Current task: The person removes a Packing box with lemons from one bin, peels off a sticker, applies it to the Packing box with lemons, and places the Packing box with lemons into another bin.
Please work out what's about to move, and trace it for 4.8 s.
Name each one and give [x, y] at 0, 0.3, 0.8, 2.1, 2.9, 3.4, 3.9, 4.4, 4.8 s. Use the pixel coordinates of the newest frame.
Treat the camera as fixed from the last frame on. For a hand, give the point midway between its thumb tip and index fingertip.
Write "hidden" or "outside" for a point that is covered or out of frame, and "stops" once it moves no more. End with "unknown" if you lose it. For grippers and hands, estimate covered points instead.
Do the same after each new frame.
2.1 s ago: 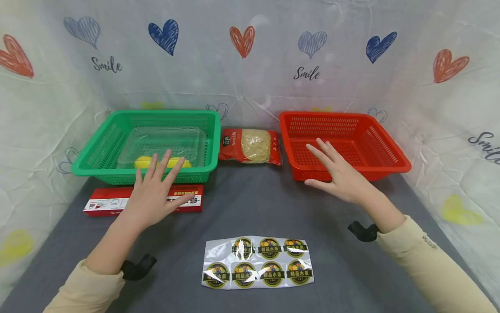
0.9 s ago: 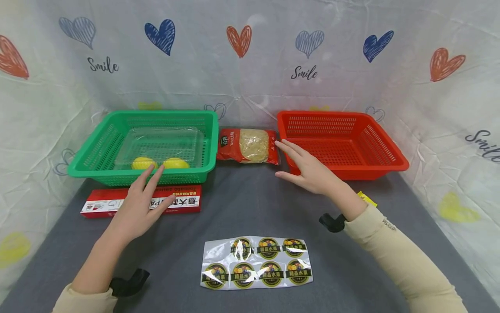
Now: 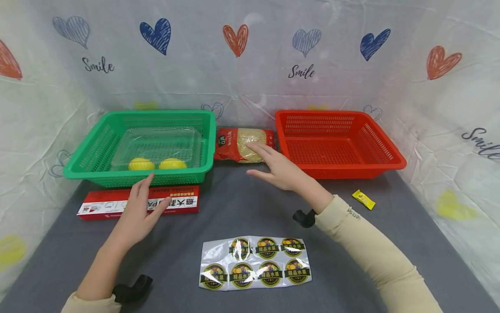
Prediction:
left hand: [159, 187] [157, 187] [153, 180] [146, 169] stops
right hand: [246, 159] [235, 159] [220, 157] [200, 154] [188, 156] [181, 153] [174, 150] [174, 145] [178, 143]

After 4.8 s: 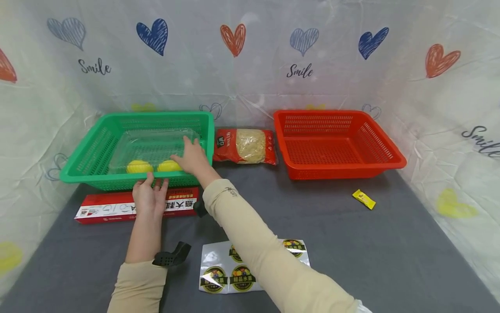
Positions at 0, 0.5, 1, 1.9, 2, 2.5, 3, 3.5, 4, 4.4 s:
clear plastic box with lemons: [155, 151] [155, 151] [155, 151] [152, 151] [152, 151] [152, 150] [151, 145] [154, 140] [160, 137] [169, 135]
right hand: [176, 144] [178, 145] [177, 146] [174, 146] [174, 145] [173, 146] [177, 140] [182, 133] [190, 128] [205, 127]

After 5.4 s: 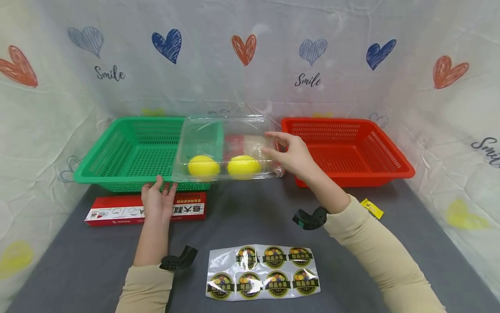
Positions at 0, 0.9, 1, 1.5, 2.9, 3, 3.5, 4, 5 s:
clear plastic box with lemons: [227, 149] [249, 163] [253, 166] [259, 180] [262, 214] [261, 215] [260, 211] [260, 209] [258, 205]
right hand: [262, 142] [287, 158] [291, 161] [298, 174] [299, 212] [298, 213] [295, 210] [294, 208] [290, 203]

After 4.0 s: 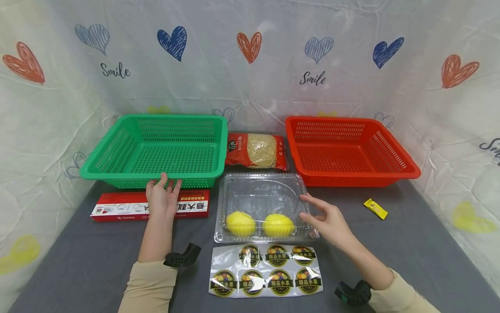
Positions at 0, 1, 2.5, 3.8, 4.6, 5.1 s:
left hand: [159, 174] [160, 174] [168, 177] [195, 228] [210, 244] [218, 250]
right hand: [298, 207] [294, 202] [305, 206] [296, 239] [267, 251] [258, 251]

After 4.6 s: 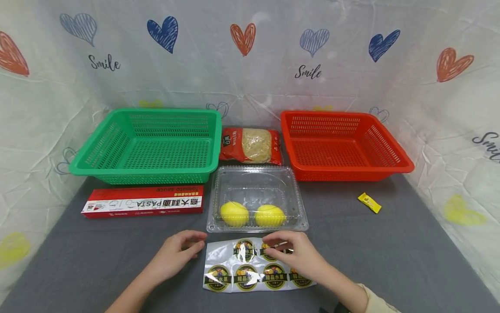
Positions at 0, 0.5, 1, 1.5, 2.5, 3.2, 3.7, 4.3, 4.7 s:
round black and gold sticker: [245, 250] [245, 250] [245, 250] [245, 250] [245, 250] [245, 253] [244, 255] [252, 253] [259, 245]
left hand: [204, 240] [212, 247] [220, 250] [229, 256] stops
right hand: [262, 247] [252, 247] [248, 248] [243, 248] [242, 248] [243, 250] [245, 255] [253, 248] [262, 240]

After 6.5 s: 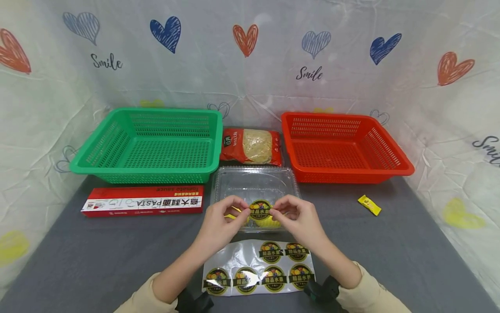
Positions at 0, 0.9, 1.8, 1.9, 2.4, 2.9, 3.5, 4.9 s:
round black and gold sticker: [260, 210] [257, 188] stops
left hand: [248, 212] [247, 187] [245, 190] [245, 189] [244, 189] [242, 188] [243, 184] [222, 187]
right hand: [270, 211] [264, 189] [262, 191] [263, 191] [263, 191] [264, 188] [266, 186] [328, 173]

